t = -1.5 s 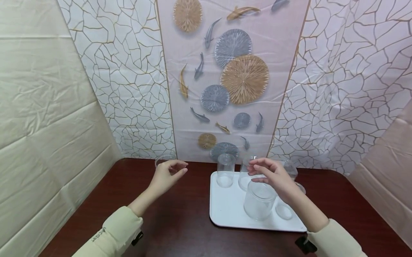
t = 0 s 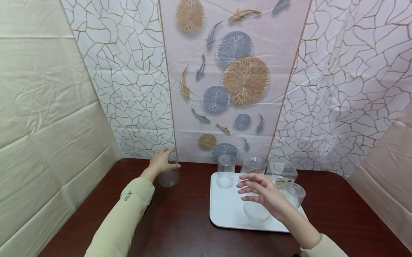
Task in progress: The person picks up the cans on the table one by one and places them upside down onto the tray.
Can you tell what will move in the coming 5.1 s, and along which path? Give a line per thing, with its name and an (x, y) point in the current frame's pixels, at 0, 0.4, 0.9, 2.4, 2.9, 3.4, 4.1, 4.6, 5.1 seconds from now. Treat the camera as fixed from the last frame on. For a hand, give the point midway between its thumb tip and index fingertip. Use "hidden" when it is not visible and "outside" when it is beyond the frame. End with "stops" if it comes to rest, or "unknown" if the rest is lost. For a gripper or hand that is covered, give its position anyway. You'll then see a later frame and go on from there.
clear plastic can: (168, 171) (168, 171) (169, 172) (172, 176) (180, 172) (192, 172) (204, 170) (217, 168) (225, 170)
left hand: (182, 156) (181, 158) (181, 164) (181, 169) (186, 165) (193, 167) (200, 164) (210, 162) (218, 166)
right hand: (245, 179) (242, 182) (239, 183) (240, 179) (246, 172) (253, 168) (253, 167) (253, 164) (251, 164)

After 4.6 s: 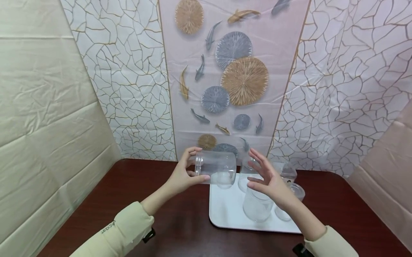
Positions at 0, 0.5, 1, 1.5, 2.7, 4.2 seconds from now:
clear plastic can: (216, 168) (224, 171) (230, 175) (229, 173) (234, 170) (231, 174)
left hand: (209, 162) (217, 166) (222, 170) (222, 169) (214, 175) (217, 201)

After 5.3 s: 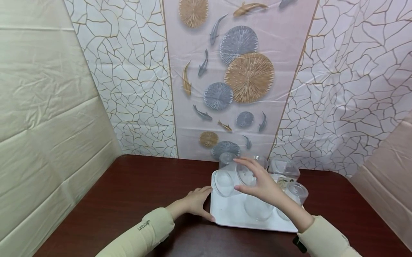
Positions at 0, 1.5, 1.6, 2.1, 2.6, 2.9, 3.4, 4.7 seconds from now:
clear plastic can: (234, 178) (231, 187) (231, 189) (229, 193) stops
right hand: (238, 172) (229, 180) (229, 181) (226, 185) (225, 188) (226, 190) (226, 190) (230, 185)

